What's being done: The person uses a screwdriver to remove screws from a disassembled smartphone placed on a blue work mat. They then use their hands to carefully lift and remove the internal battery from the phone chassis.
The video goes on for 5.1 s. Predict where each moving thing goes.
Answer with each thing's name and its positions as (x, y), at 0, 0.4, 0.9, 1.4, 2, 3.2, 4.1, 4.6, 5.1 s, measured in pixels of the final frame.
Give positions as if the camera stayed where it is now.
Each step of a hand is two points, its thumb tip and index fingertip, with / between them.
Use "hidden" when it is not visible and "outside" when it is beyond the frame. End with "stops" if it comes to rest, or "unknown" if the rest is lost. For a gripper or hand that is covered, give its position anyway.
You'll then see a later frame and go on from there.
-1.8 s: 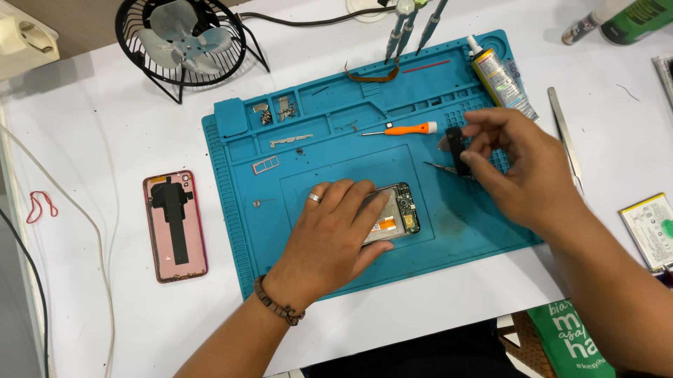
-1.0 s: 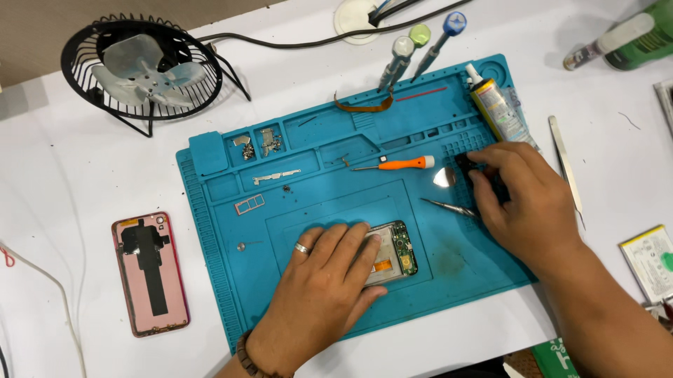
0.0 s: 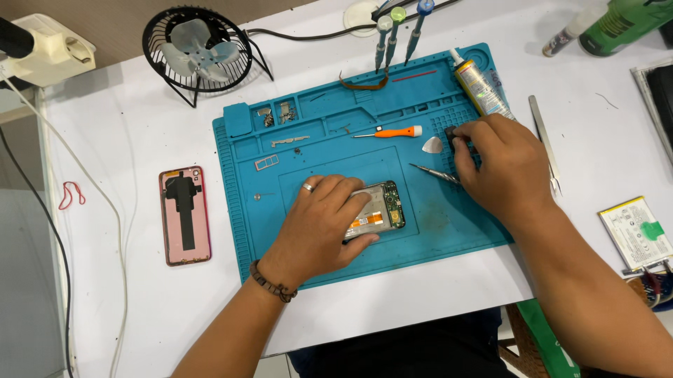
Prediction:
opened smartphone chassis: (367, 210) (349, 215) (349, 215) (349, 215) (349, 215) (349, 215) (349, 215) (349, 215) (343, 218)
orange flex ribbon cable: (365, 87) (365, 87) (365, 87) (348, 130) (322, 195) (329, 192) (350, 176) (332, 198) (325, 200)
left hand: (376, 238)/(368, 199) (363, 230)/(355, 191) (307, 191)/(300, 171) (299, 188)/(295, 174) (310, 195)/(310, 210) (308, 186)/(314, 196) (313, 189)/(317, 196) (316, 194)/(319, 208) (303, 190)/(308, 188)
right hand: (457, 136)/(458, 134) (460, 135)/(455, 133) (407, 137)/(407, 128) (384, 94)/(372, 94) (327, 193)/(327, 190) (336, 182)/(329, 181) (364, 173)/(355, 141) (338, 193)/(331, 190) (336, 199)/(333, 201)

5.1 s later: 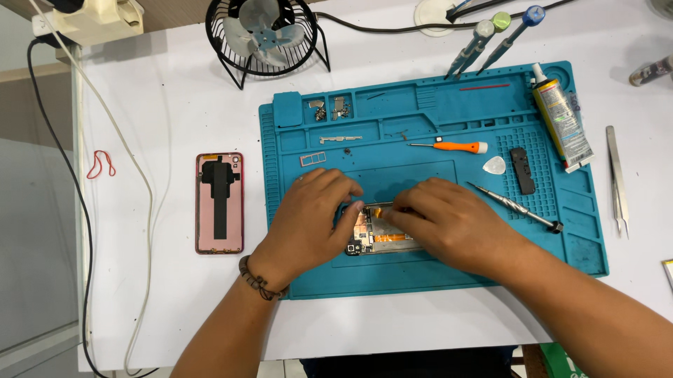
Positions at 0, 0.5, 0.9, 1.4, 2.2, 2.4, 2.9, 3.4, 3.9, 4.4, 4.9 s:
opened smartphone chassis: (389, 231) (386, 232) (386, 233) (386, 234) (385, 233) (388, 230) (396, 227) (399, 233) (403, 203) (403, 229) (405, 233)
orange flex ribbon cable: (379, 212) hidden hidden hidden hidden (382, 214) (392, 214) (393, 220) (401, 192) (397, 212) (398, 213)
left hand: (358, 200)/(362, 197) (362, 206)/(363, 199) (364, 212)/(362, 205) (364, 213)/(359, 208) (363, 213)/(358, 210) (368, 215)/(360, 209) (386, 243)/(383, 201) (395, 225)/(398, 199) (380, 199)/(391, 181) (390, 205)/(397, 192) (390, 210)/(399, 189)
right hand: (394, 215)/(390, 217) (391, 222)/(381, 221) (391, 219)/(380, 218) (391, 219)/(378, 219) (386, 218)/(380, 218) (395, 217)/(389, 209) (410, 209)/(403, 201) (415, 211)/(407, 191) (428, 188)/(428, 137) (422, 203)/(411, 168) (412, 207)/(405, 173)

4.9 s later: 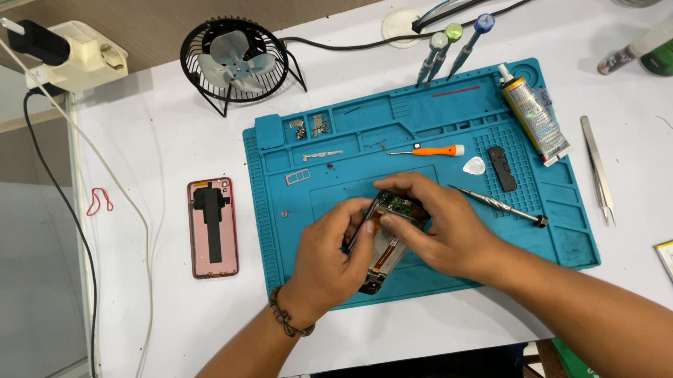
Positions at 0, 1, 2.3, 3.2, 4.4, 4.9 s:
opened smartphone chassis: (387, 240) (394, 233) (383, 222) (383, 228) stops
left hand: (368, 220)/(375, 199) (375, 234)/(387, 209) (366, 239)/(371, 177) (361, 248)/(360, 249) (363, 247)/(373, 234) (361, 247)/(375, 225)
right hand: (390, 215)/(379, 183) (397, 205)/(393, 170) (392, 198)/(391, 195) (383, 200)/(379, 195) stops

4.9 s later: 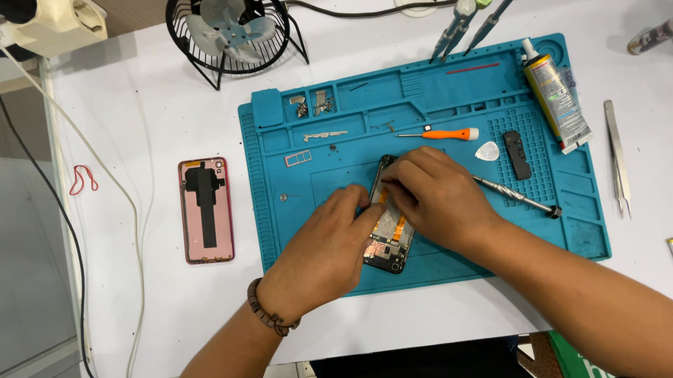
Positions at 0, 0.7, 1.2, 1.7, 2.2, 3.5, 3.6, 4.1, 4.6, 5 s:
opened smartphone chassis: (391, 217) (394, 217) (395, 217) (399, 216) (404, 225) (397, 237) (396, 236) (393, 238) (392, 232) (388, 234)
orange flex ribbon cable: (382, 200) (384, 192) (387, 184) (385, 183) (391, 199) hidden hidden hidden (383, 218) hidden
left hand: (366, 236)/(381, 212) (361, 248)/(390, 193) (374, 248)/(391, 189) (382, 211)/(394, 185) (391, 221)/(399, 200) (382, 201)/(391, 208) (382, 201)/(394, 206) (381, 205)/(386, 214) (376, 204)/(389, 203) (376, 208)/(385, 199)
right hand: (390, 181)/(387, 177) (389, 175)/(389, 170) (397, 178)/(402, 155) (408, 176)/(406, 153) (403, 191)/(403, 166) (395, 214)/(394, 185) (396, 212)/(395, 183) (391, 216)/(390, 187) (394, 209)/(398, 181) (399, 205)/(390, 208)

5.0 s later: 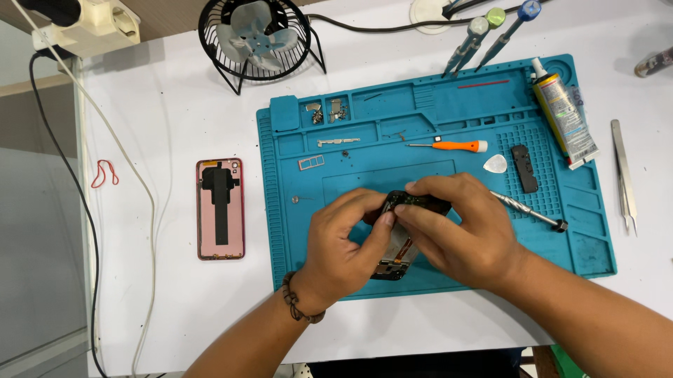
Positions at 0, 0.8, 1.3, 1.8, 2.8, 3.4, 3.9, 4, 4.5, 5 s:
left hand: (388, 211)/(397, 202) (386, 213)/(395, 204) (384, 210)/(395, 211) (385, 215)/(399, 216) (393, 232)/(394, 233) (388, 221)/(390, 225) (392, 215)/(391, 224) (392, 211)/(391, 219) (397, 214)/(401, 220) (398, 212)/(406, 216)
right hand: (411, 209)/(401, 211) (407, 211)/(396, 213) (410, 212)/(399, 219) (405, 221)/(404, 199) (408, 238)/(404, 226) (408, 229)/(402, 208) (408, 226)/(400, 201) (408, 221)/(402, 194) (415, 197)/(413, 179) (418, 198)/(416, 185)

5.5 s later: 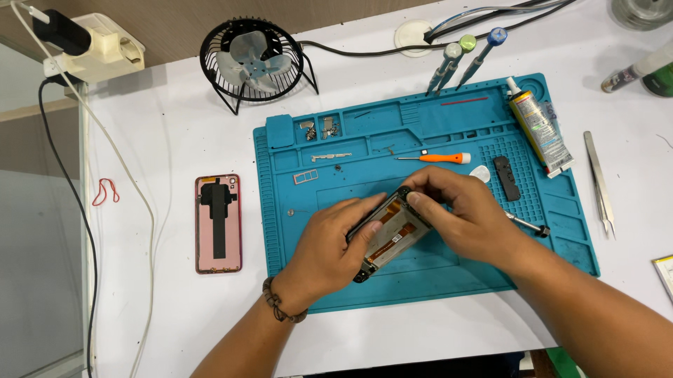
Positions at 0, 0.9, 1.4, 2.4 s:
left hand: (375, 217)/(386, 194) (391, 212)/(388, 221) (375, 216)/(375, 217) (373, 258)/(377, 207)
right hand: (413, 193)/(399, 195) (410, 209)/(404, 209) (413, 204)/(406, 205) (432, 208)/(425, 195)

